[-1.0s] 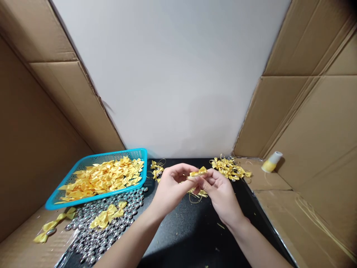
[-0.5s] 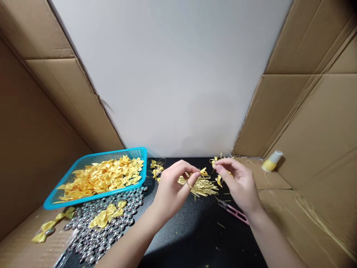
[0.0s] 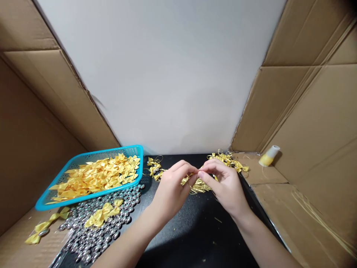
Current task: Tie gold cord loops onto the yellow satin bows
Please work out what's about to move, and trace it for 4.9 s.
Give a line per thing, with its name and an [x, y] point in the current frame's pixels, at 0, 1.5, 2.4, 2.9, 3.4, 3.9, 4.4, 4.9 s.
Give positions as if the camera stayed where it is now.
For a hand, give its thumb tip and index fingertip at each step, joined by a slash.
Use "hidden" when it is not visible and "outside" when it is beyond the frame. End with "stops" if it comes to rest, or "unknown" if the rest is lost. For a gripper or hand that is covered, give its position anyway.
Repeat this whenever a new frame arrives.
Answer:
yellow satin bow: [198, 173] [193, 175] [198, 173] [199, 174] [193, 163] [189, 160] [192, 162] [182, 155]
gold cord: hidden [195, 192] [199, 193] [202, 191] [197, 172] [194, 168] [196, 172] [186, 164]
left hand: [197, 174]/[198, 178] [198, 178]/[198, 176] [200, 176]/[200, 181] [203, 177]/[202, 183] [191, 165]/[191, 170] [188, 162]/[187, 167] [190, 164]/[189, 169] [182, 157]/[182, 161]
right hand: [199, 172]/[200, 176] [198, 172]/[198, 178] [202, 167]/[202, 172] [201, 169]/[201, 172] [192, 176]/[189, 175] [192, 174]/[194, 177] [191, 173]/[188, 173] [196, 182]/[197, 188]

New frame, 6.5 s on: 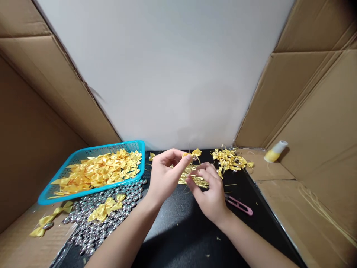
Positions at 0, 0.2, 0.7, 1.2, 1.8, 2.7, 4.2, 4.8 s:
yellow satin bow: [192, 154] [189, 152] [179, 145] [190, 153] [177, 143] [196, 157] [181, 145] [181, 145]
gold cord: [197, 162] [195, 161] [183, 156] [195, 162] [181, 156] [198, 168] [185, 157] [184, 156]
left hand: [191, 156]/[189, 162] [188, 154]/[187, 159] [178, 147]/[176, 153] [188, 155]/[187, 161] [176, 146]/[175, 152] [195, 158]/[193, 164] [180, 148]/[179, 153] [180, 148]/[179, 154]
right hand: [188, 179]/[188, 180] [186, 188]/[184, 191] [183, 193]/[176, 184] [195, 172]/[194, 169] [188, 179]/[189, 183] [192, 172]/[189, 177] [187, 189]/[187, 193] [201, 175]/[200, 172]

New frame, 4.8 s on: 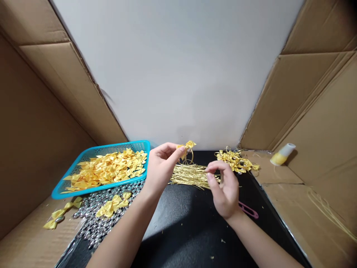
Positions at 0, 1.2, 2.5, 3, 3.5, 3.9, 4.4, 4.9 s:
yellow satin bow: [187, 145] [192, 158] [204, 218] [184, 199] [181, 201] [182, 200] [183, 199] [192, 207]
gold cord: [190, 156] [192, 172] [205, 249] [204, 206] [215, 202] [217, 207] [203, 244] [205, 243]
left hand: [186, 148]/[185, 153] [185, 157]/[182, 161] [210, 231]/[202, 224] [184, 199]/[182, 203] [180, 199]/[181, 202] [182, 201]/[184, 199] [184, 203]/[185, 199] [191, 212]/[193, 205]
right hand: [206, 175]/[205, 172] [194, 186]/[189, 196] [215, 263]/[199, 259] [229, 217]/[226, 222] [259, 206]/[260, 206] [263, 205]/[264, 204] [229, 246]/[237, 245] [209, 239]/[212, 236]

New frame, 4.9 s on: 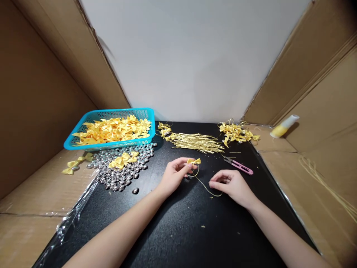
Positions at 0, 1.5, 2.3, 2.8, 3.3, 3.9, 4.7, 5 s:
yellow satin bow: [195, 162] [207, 170] [206, 169] [204, 171] [204, 172] [204, 174] [203, 175] [207, 176]
left hand: [194, 164]/[195, 162] [205, 172]/[206, 173] [204, 172]/[206, 171] [207, 177]/[206, 173] [205, 177]/[205, 174] [204, 175]/[203, 177] [207, 178]/[206, 181] [208, 175]/[207, 180]
right hand: [209, 185]/[211, 184] [204, 175]/[204, 178] [205, 176]/[204, 179] [204, 177]/[203, 180] [204, 176]/[204, 181] [205, 176]/[205, 179] [205, 174]/[207, 177] [207, 171]/[207, 174]

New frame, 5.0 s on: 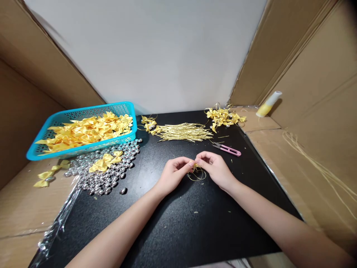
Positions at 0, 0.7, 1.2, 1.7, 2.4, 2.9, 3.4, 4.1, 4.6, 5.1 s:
yellow satin bow: [195, 165] [193, 161] [178, 146] [171, 145] [190, 157] [191, 157] [193, 159] [189, 159] [191, 165] [188, 161]
gold cord: [196, 175] [195, 172] [184, 161] [181, 163] [188, 170] [188, 170] [190, 170] [190, 170] [194, 159] [188, 171]
left hand: [196, 163]/[196, 168] [194, 163]/[192, 163] [181, 150]/[179, 149] [172, 147]/[170, 147] [191, 160]/[190, 159] [192, 160]/[190, 159] [194, 162]/[193, 161] [186, 160]/[189, 161] [186, 165]/[190, 167] [183, 164]/[188, 165]
right hand: [194, 159]/[196, 163] [200, 158]/[198, 159] [191, 168]/[189, 176] [194, 170]/[189, 163] [193, 166]/[194, 169] [193, 167]/[194, 173] [191, 168]/[190, 169] [195, 168]/[194, 174] [198, 147]/[199, 153] [194, 161]/[195, 166]

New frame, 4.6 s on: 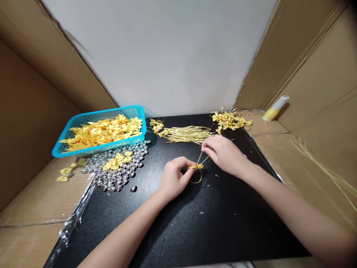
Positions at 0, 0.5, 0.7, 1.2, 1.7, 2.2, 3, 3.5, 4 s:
yellow satin bow: [197, 167] [194, 162] [194, 164] [186, 156] stops
gold cord: [200, 161] [195, 173] [198, 158] [189, 166] [189, 165] [189, 165] [197, 166] [188, 163] [190, 166]
left hand: [192, 167]/[196, 169] [189, 166]/[194, 167] [190, 167]/[195, 168] [184, 157]/[186, 157] stops
right hand: [205, 149]/[205, 155] [201, 162]/[202, 167] [202, 148]/[201, 152] [195, 174]/[193, 180] [192, 170]/[190, 174] [205, 147]/[202, 152] [203, 163]/[209, 167] [189, 173]/[187, 171] [191, 164]/[191, 163]

